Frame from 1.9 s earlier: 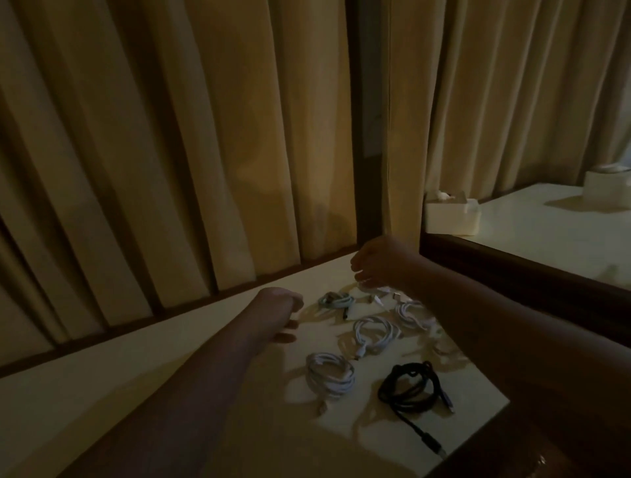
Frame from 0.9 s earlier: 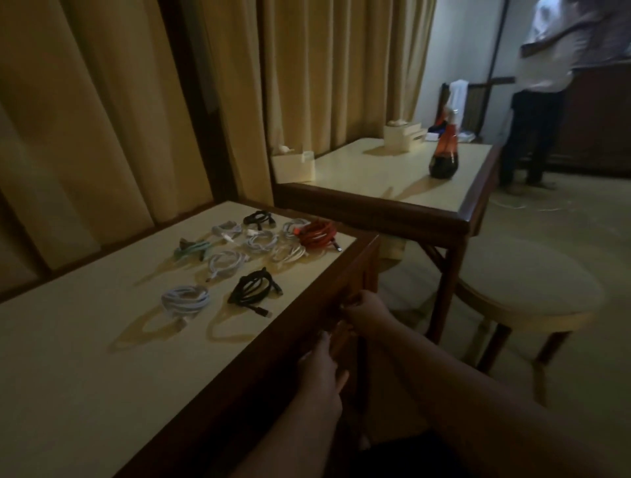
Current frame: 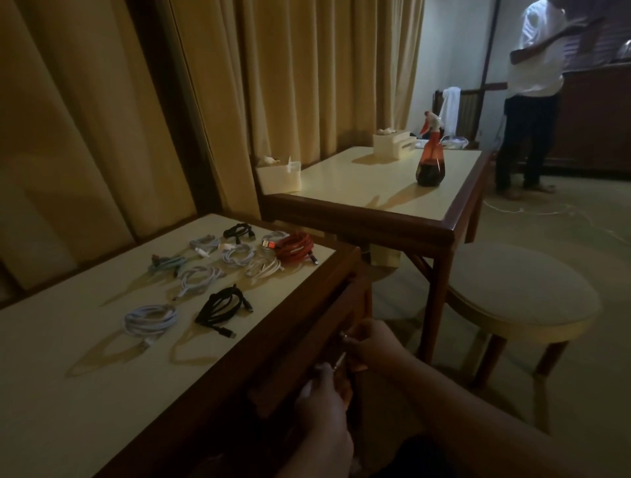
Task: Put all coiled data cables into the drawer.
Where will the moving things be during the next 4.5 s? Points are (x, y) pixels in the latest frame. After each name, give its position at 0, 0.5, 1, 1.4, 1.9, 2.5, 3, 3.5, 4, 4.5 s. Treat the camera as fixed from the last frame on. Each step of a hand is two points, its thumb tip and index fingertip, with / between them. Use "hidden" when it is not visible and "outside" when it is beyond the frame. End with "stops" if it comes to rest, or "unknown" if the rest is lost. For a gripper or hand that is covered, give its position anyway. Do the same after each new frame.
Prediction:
large black coiled cable: (222, 306) (222, 306) (222, 306) (222, 306) (222, 306) (224, 303) (237, 316) (347, 386) (344, 409) (359, 445)
off-white coiled cable: (263, 267) (263, 267) (263, 267) (263, 267) (263, 267) (260, 268) (270, 274) (365, 360) (368, 371) (379, 397)
wooden drawer: (320, 350) (321, 354) (371, 380) (463, 430) (436, 401) stops
left hand: (330, 368)/(332, 368) (321, 382)/(329, 368) (356, 412)/(354, 387) (459, 477)/(433, 430) (432, 435)/(414, 398) (229, 314)/(219, 290) (232, 332)/(237, 316) (339, 393)/(345, 383) (346, 378)/(345, 381) (344, 410)/(353, 408)
right hand: (346, 340)/(348, 341) (330, 314)/(330, 303) (359, 367)/(348, 351) (449, 427)/(418, 384) (399, 376)/(383, 356) (261, 276)/(253, 243) (279, 288)/(265, 279) (382, 369)/(360, 364) (379, 351)/(362, 349) (373, 373)/(358, 372)

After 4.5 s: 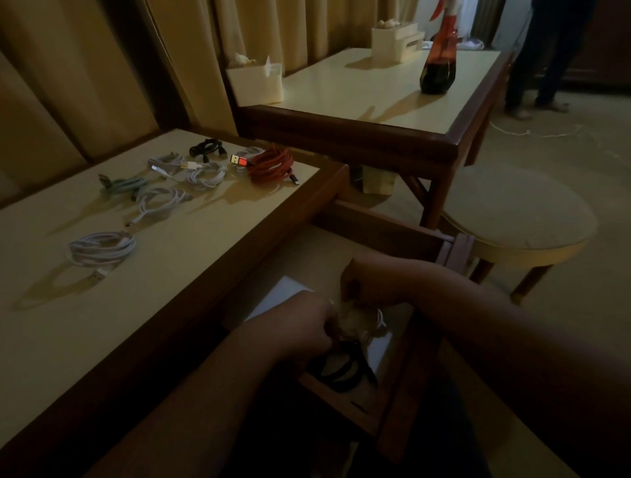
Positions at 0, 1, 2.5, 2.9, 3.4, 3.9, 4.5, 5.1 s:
thick white coiled cable: (102, 248) (102, 248) (114, 257) (146, 250) (332, 246) (378, 243) (385, 273) (388, 274)
off-white coiled cable: (362, 321) (370, 336) stops
red coiled cable: (270, 164) (270, 164) (276, 177) (368, 259) (376, 292) (379, 300) stops
left hand: (324, 335)/(335, 333) (338, 319)/(346, 316) (117, 265)/(117, 255) (161, 272)/(150, 256) (335, 266)/(341, 244) (364, 257)/(378, 249) (365, 277)/(364, 269) (360, 268)/(362, 257)
right hand: (357, 299)/(341, 298) (346, 287)/(347, 286) (278, 195)/(267, 187) (381, 265)/(366, 258) (381, 269)/(366, 274) (384, 242)/(387, 239) (382, 265)/(380, 265) (386, 257)/(386, 256)

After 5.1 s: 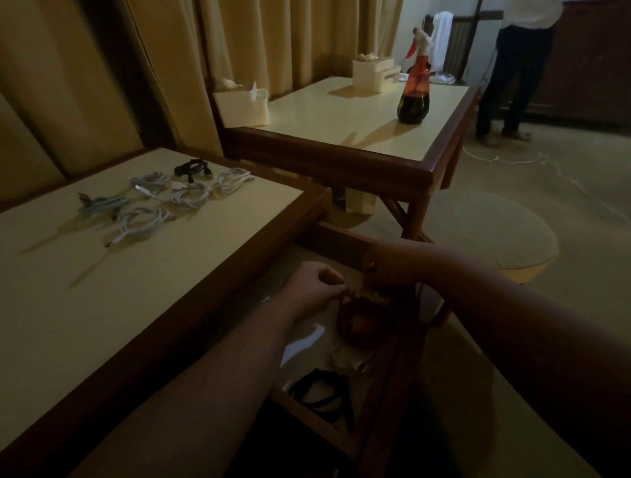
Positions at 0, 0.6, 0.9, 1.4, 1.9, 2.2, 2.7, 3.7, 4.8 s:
white coiled cable: (142, 221) (146, 218) (139, 219) (139, 233) (241, 289) (300, 329) (288, 359) stops
white coiled cable: (191, 194) (191, 194) (183, 196) (179, 209) (308, 259) (313, 299) (303, 324) (315, 330) (315, 330)
left hand: (342, 289)/(344, 278) (152, 233)/(148, 216) (146, 239)/(140, 213) (137, 250)/(140, 239) (230, 315)/(234, 303) (287, 332)/(294, 330) (285, 347)/(279, 349) (289, 310)/(291, 306) (201, 167)/(194, 154)
right hand: (367, 278)/(367, 277) (203, 215)/(203, 209) (186, 211)/(175, 188) (188, 206)/(176, 202) (331, 268)/(314, 259) (323, 297)/(312, 293) (311, 325)/(306, 327) (302, 287)/(297, 286) (233, 190)/(220, 169)

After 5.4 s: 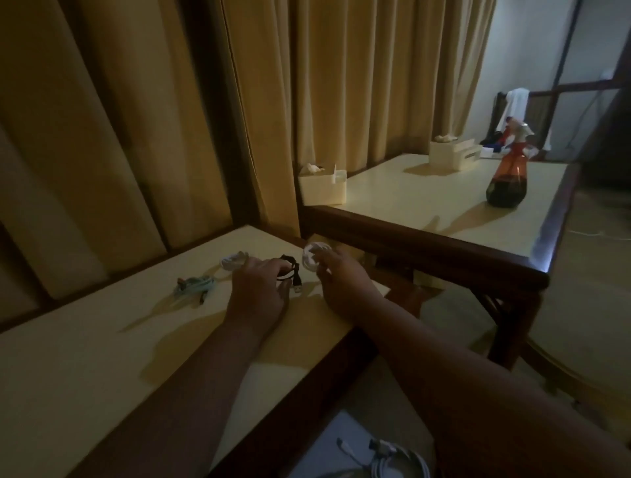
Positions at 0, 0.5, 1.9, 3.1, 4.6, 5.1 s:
light green coiled cable: (194, 287) (194, 287) (194, 287) (191, 286) (385, 447) (403, 405)
small black coiled cable: (287, 269) (405, 414) (414, 440) hidden (415, 440) (415, 440)
thin white coiled cable: (315, 255) (435, 373) (426, 420) hidden outside outside
small white coiled cable: (236, 261) (236, 261) (236, 261) (232, 263) (413, 387) (420, 377)
left hand: (286, 282)/(287, 264) (408, 445)/(420, 421) (392, 431)/(402, 429) (183, 299)/(186, 271) (385, 473)/(388, 425) (393, 421)/(399, 395)
right hand: (321, 272)/(311, 249) (433, 380)/(432, 382) (428, 411)/(416, 401) (237, 277)/(234, 248) (423, 372)/(416, 369) (433, 371)/(422, 363)

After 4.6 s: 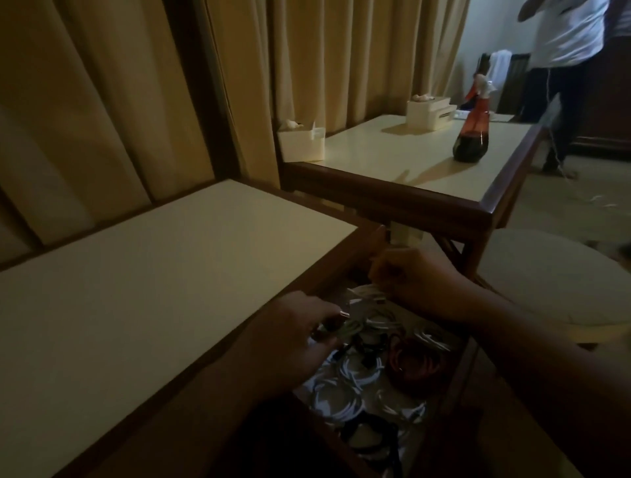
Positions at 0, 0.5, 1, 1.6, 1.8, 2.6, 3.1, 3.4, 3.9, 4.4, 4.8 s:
light green coiled cable: (340, 326) (362, 307) (348, 326) hidden hidden (324, 375) (314, 377) (314, 377) hidden hidden hidden
small white coiled cable: (368, 293) (380, 292) (366, 297) (329, 341) (326, 341) (333, 343) (341, 344) (341, 344) hidden hidden hidden
wooden drawer: (458, 404) (458, 404) (458, 404) (458, 404) (458, 404) (458, 404) (458, 401) (456, 401) (392, 358) (332, 329) (325, 324)
left hand: (341, 345)/(345, 315) (352, 322)/(359, 304) (342, 333)/(343, 322) (318, 379)/(312, 374) (324, 392)/(319, 368) (308, 380)/(310, 370) outside/(478, 399) outside/(472, 456) (379, 444)/(395, 388) (315, 441)/(315, 397) (309, 416)/(311, 362)
right hand: (377, 283)/(370, 279) (388, 289)/(380, 284) (374, 291)/(368, 290) (333, 325)/(329, 326) (334, 336)/(329, 336) (338, 352)/(324, 341) (456, 324)/(452, 299) (483, 340)/(498, 311) (411, 312)/(432, 280) (330, 355)/(362, 298) (311, 338)/(345, 288)

